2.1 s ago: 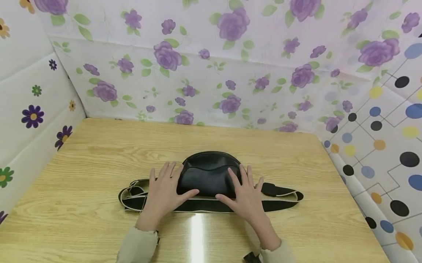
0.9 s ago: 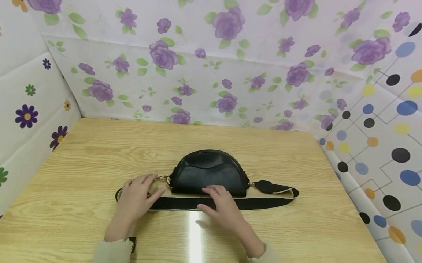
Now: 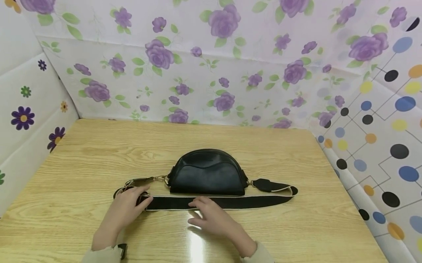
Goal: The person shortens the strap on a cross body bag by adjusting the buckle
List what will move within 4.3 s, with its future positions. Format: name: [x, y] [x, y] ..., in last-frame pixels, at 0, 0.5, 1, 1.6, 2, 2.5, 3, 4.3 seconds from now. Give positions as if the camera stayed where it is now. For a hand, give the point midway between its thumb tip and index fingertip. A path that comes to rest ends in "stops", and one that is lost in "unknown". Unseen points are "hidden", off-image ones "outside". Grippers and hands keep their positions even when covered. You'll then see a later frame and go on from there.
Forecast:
black bag strap with cream edges and buckle: [183, 203] [183, 207] [183, 216] [180, 217] [170, 219] [171, 219] [179, 217] [184, 221]
left hand: [151, 190] [149, 198] [147, 208] [156, 207] [164, 208] [175, 210] [178, 208] [185, 209]
right hand: [187, 210] [188, 211] [189, 212] [183, 208] [179, 203] [178, 207] [181, 205] [183, 208]

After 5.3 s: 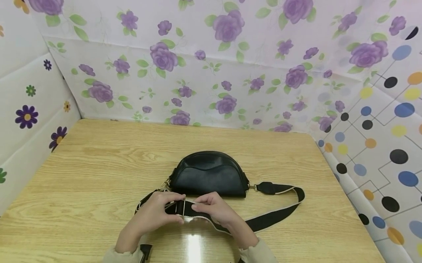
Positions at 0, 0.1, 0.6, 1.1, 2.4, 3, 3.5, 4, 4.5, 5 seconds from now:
black bag strap with cream edges and buckle: [191, 211] [191, 211] [192, 213] [194, 215] stops
left hand: [184, 207] [184, 207] [187, 208] [188, 209] [189, 212] stops

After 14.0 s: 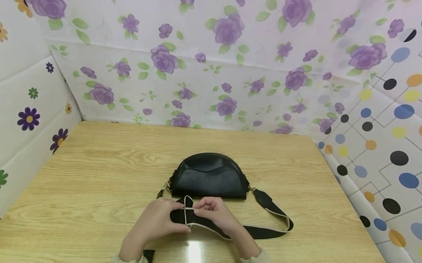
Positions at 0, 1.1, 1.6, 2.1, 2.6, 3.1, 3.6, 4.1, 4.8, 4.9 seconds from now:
right hand: [192, 209] [188, 208] [195, 210] [194, 210] [191, 210] [197, 209] [196, 210] [191, 210] [201, 210] [202, 210]

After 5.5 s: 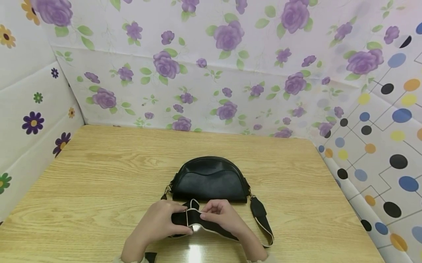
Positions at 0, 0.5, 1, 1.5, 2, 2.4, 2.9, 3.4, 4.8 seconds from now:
black bag strap with cream edges and buckle: [196, 218] [195, 222] [197, 228] [200, 229] [199, 226] [200, 223] [201, 222] stops
right hand: [199, 213] [198, 217] [195, 219] [192, 218] [195, 216] [199, 214] [199, 212] [196, 210] [204, 211]

